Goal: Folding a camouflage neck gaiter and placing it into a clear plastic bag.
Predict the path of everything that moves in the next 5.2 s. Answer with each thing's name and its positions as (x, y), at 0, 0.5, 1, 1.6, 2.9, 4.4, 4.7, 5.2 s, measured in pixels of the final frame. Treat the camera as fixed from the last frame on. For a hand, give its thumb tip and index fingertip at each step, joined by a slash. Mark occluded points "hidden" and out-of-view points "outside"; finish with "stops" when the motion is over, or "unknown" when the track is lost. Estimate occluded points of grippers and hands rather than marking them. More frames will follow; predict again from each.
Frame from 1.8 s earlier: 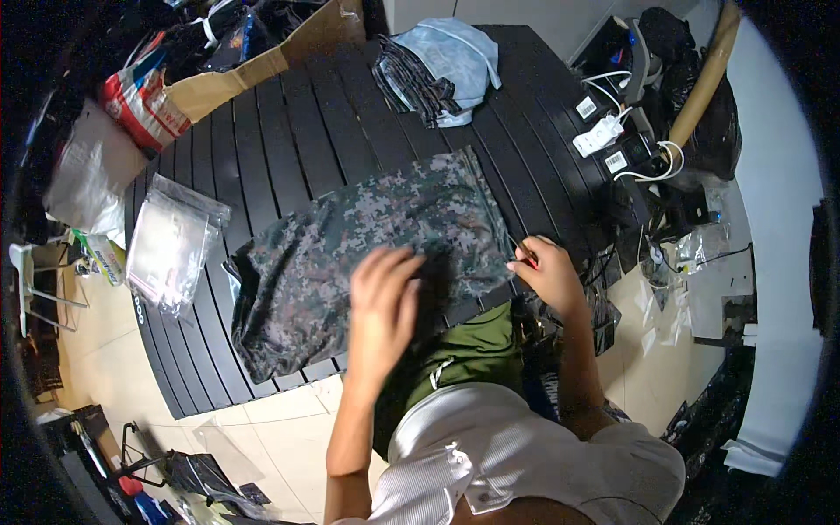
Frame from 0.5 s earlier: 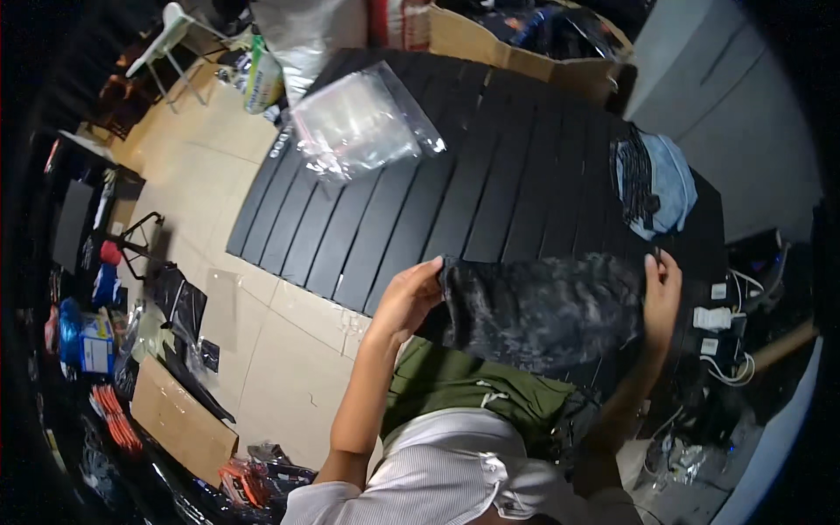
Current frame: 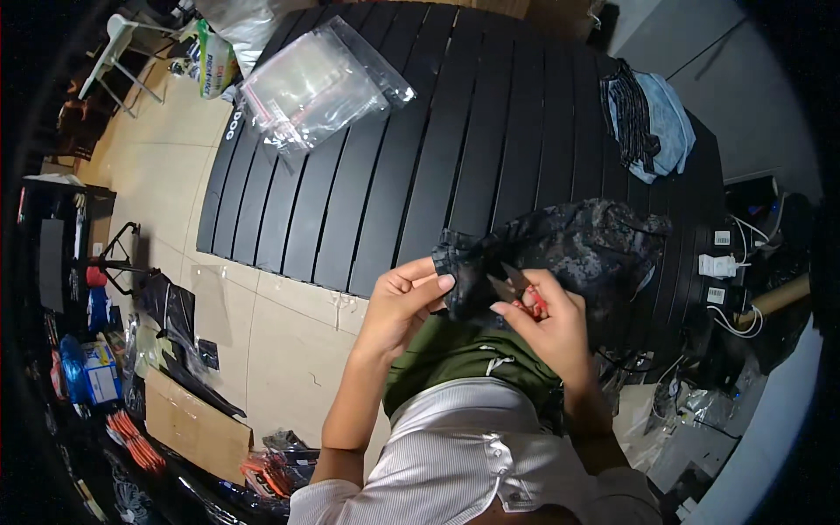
red-handled thread snips: (521, 294) (523, 304) (518, 308) (517, 309) (519, 309) (521, 318) (554, 310) (531, 322)
left hand: (446, 277)/(457, 265) (449, 287)/(463, 292) (460, 282)/(455, 313) (462, 282)/(469, 306) (477, 288)/(470, 319) (482, 297)/(478, 329) (476, 291)/(471, 326) (484, 312)/(491, 308)
right hand: (504, 305)/(519, 280) (503, 325)/(532, 294) (508, 329)/(544, 308) (503, 330)/(548, 314) (511, 329)/(557, 311) (509, 338)/(544, 319) (528, 330)/(564, 311) (518, 344)/(556, 322)

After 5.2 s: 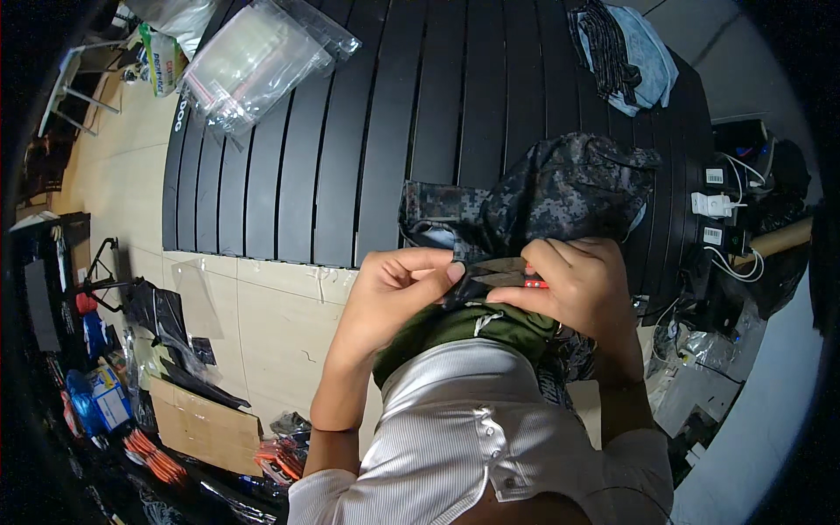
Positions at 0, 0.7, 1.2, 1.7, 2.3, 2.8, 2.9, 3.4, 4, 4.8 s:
camouflage neck gaiter: (535, 207) (536, 204) (539, 206) (538, 210) (536, 207) (540, 209) (540, 209) (539, 213) (543, 214) (551, 217)
red-handled thread snips: (513, 274) (516, 272) (509, 276) (502, 287) (500, 293) (503, 294) (503, 293) (503, 296) (538, 277) (545, 272)
left hand: (457, 268)/(464, 262) (466, 259)/(445, 300) (464, 264)/(451, 298) (470, 272)/(442, 304) (467, 285)/(444, 307) (468, 281)/(435, 305) (470, 283)/(435, 305) (469, 285)/(441, 306) (476, 268)/(452, 297) (490, 296)/(488, 279)
right hand: (502, 300)/(542, 272) (509, 299)/(549, 266) (507, 298)/(552, 270) (505, 308)/(545, 277) (504, 310)/(546, 279) (504, 310)/(549, 278) (505, 312)/(549, 279) (504, 315)/(550, 282) (526, 304)/(564, 271) (519, 304)/(550, 278)

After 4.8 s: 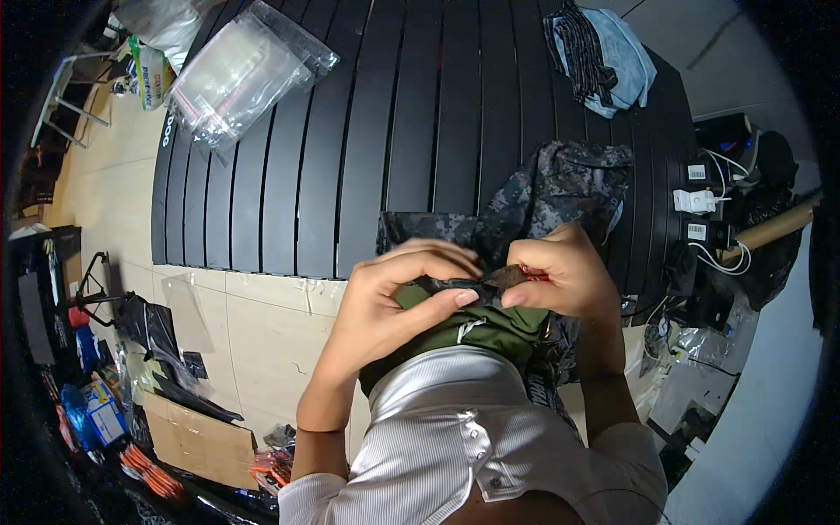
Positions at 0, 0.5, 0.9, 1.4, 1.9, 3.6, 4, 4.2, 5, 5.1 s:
red-handled thread snips: (517, 276) (511, 290) (499, 291) (518, 286) (514, 300) (504, 308) (513, 302) (508, 305) (511, 317) (508, 319)
left hand: (462, 301)/(460, 285) (459, 297)/(457, 287) (457, 301)/(456, 287) (458, 306)/(457, 292) (456, 304)/(456, 299) (460, 318)/(461, 313) (464, 323)/(459, 317) (466, 323)/(460, 318) stops
right hand: (492, 307)/(523, 281) (496, 319)/(526, 285) (487, 321)/(524, 292) (501, 312)/(536, 285) (500, 336)/(524, 299) (490, 340)/(522, 306) (499, 329)/(532, 299) (498, 333)/(528, 302) (497, 349)/(525, 318) (494, 350)/(521, 319)

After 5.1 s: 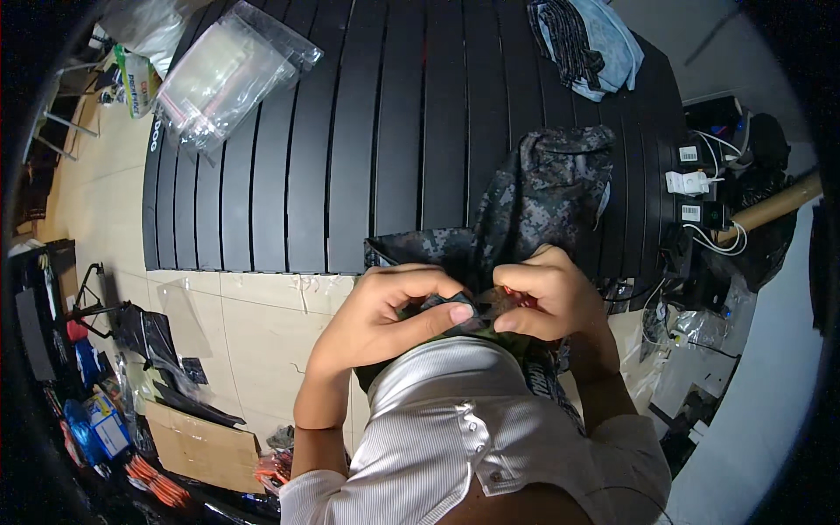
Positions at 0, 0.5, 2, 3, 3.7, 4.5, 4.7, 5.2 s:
camouflage neck gaiter: (508, 219) (505, 223) (491, 231) (488, 166) (445, 163) (449, 158) (443, 163) (495, 182)
red-handled thread snips: (503, 302) (496, 307) (609, 183) (695, 141) (629, 168) (633, 181) (635, 185) (649, 213)
left hand: (461, 312)/(455, 308) (461, 322)/(461, 318) (250, 239)/(257, 208) (249, 214)/(240, 189) (303, 188)/(317, 198) (272, 213)/(293, 215) (253, 223)/(265, 223) (532, 178)/(545, 136)
right hand: (490, 334)/(516, 302) (485, 345)/(513, 299) (601, 175)/(604, 166) (684, 143)/(677, 141) (622, 171)/(620, 188) (642, 175)/(631, 173) (625, 191)/(623, 170) (624, 226)/(612, 206)

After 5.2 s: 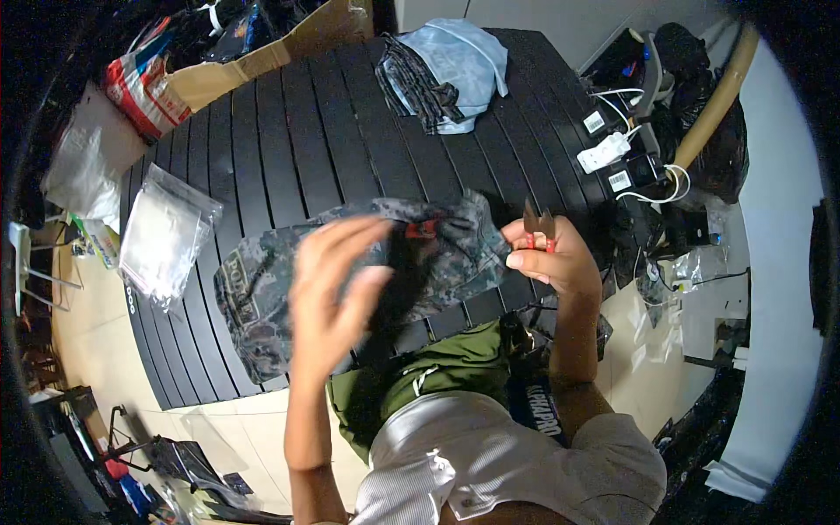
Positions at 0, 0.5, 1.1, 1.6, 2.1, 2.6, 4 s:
camouflage neck gaiter: (387, 269) (400, 291) (412, 236) (431, 264) (428, 275) (430, 271) (433, 269)
red-handled thread snips: (539, 231) (592, 262) (579, 178) (504, 264) (414, 353) (414, 347) (403, 335)
left hand: (383, 275)/(381, 231) (537, 157)/(496, 173) (236, 275)/(235, 284) (354, 335)/(354, 327) (354, 342)/(364, 337) (371, 344)/(378, 339) (378, 353)/(386, 338)
right hand: (513, 261)/(499, 243) (617, 234)/(616, 207) (544, 198)/(552, 171) (462, 300)/(457, 271) (401, 370)/(409, 343) (402, 369)/(409, 338) (388, 357)/(413, 337)

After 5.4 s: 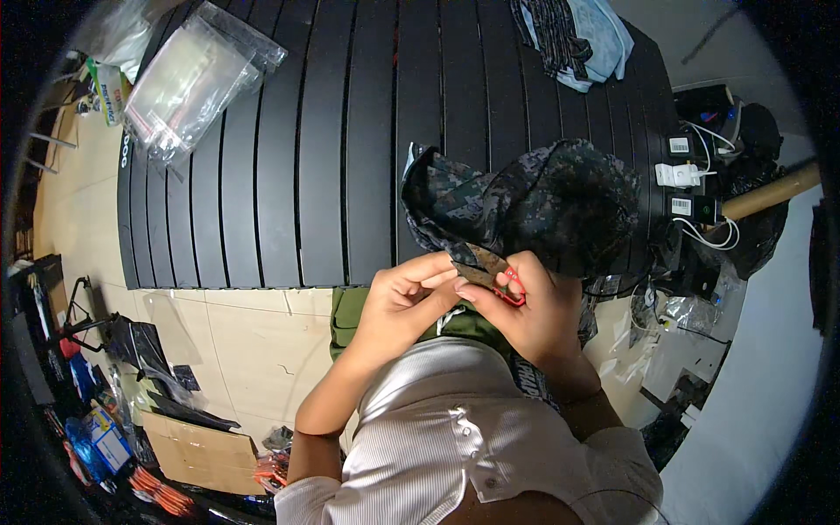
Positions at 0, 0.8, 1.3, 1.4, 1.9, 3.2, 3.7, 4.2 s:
red-handled thread snips: (491, 273) (474, 373) (481, 364) (502, 349) (517, 293) (493, 276) (487, 272) (485, 270)
left hand: (457, 289)/(471, 258) (446, 264)/(456, 257) (422, 250)/(447, 245) (428, 258)/(442, 241) (429, 260)/(433, 256) (447, 275)/(428, 217) (449, 282)/(422, 221) (448, 280)/(417, 226)
right hand: (463, 290)/(508, 282) (456, 395)/(425, 360) (470, 393)/(431, 340) (480, 372)/(458, 317) (485, 306)/(499, 267) (463, 305)/(505, 275) (460, 296)/(502, 274) (458, 291)/(504, 275)

